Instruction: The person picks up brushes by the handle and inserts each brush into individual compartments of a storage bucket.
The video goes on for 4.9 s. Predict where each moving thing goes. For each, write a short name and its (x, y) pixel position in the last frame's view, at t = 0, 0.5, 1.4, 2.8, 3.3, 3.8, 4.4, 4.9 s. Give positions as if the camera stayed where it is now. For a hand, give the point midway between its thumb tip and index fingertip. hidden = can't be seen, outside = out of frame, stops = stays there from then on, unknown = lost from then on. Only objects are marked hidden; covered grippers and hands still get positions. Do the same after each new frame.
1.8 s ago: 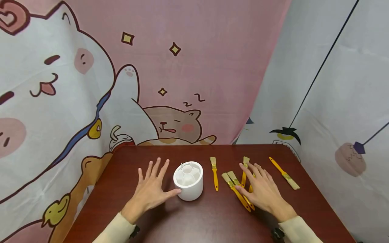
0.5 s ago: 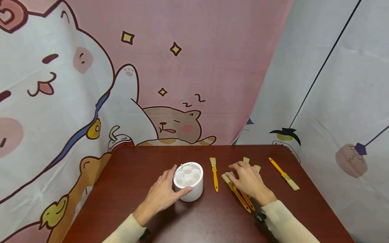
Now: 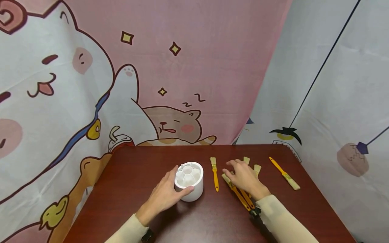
yellow-handled paintbrush: (215, 174) (215, 174) (215, 174) (215, 172) (215, 169) (215, 168) (215, 165) (213, 162)
right hand: (230, 169) (226, 166) (220, 168) (217, 167) (217, 164) (217, 163) (217, 159) (215, 157)

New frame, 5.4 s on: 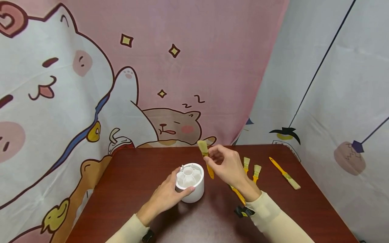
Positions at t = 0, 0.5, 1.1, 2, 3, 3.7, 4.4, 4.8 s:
yellow-handled paintbrush: (207, 159) (202, 160) (199, 160) (199, 168) (198, 177) (198, 178) (201, 179) (196, 183)
right hand: (210, 157) (206, 159) (202, 160) (201, 168) (203, 177) (203, 179) (205, 178) (214, 177)

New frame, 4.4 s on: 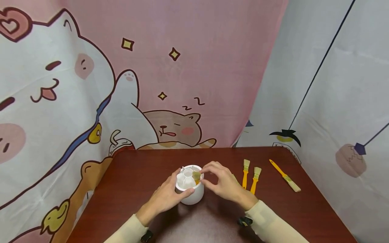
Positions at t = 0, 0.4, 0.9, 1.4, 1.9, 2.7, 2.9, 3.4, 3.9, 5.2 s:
yellow-handled paintbrush: (197, 179) (177, 177) stops
right hand: (204, 179) (214, 178) (228, 178) (235, 183) (239, 185) (237, 188) stops

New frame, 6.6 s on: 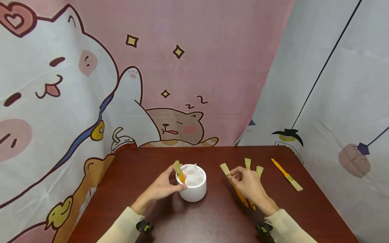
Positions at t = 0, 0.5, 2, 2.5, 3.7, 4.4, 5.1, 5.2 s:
yellow-handled paintbrush: (235, 185) (232, 182) (218, 173) (212, 171) (198, 172) (194, 179) stops
right hand: (235, 178) (232, 176) (220, 168) (216, 167) (203, 171) (199, 180) (199, 182) (199, 183)

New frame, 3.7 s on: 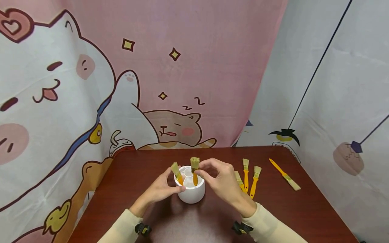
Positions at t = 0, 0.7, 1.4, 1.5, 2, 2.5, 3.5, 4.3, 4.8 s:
yellow-handled paintbrush: (195, 172) (192, 180) (191, 179) (192, 179) (190, 181) (190, 183) (182, 180) stops
right hand: (201, 172) (197, 181) (197, 183) (197, 184) (196, 186) (195, 188) (223, 183) (249, 181) (248, 182)

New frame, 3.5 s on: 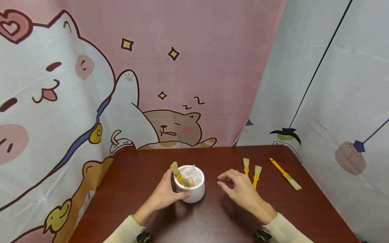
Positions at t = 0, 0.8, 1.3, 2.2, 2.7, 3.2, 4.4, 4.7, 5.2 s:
right hand: (223, 183) (249, 181) (248, 182) (244, 182) (243, 182) (243, 185) (242, 183) (240, 181) (237, 178)

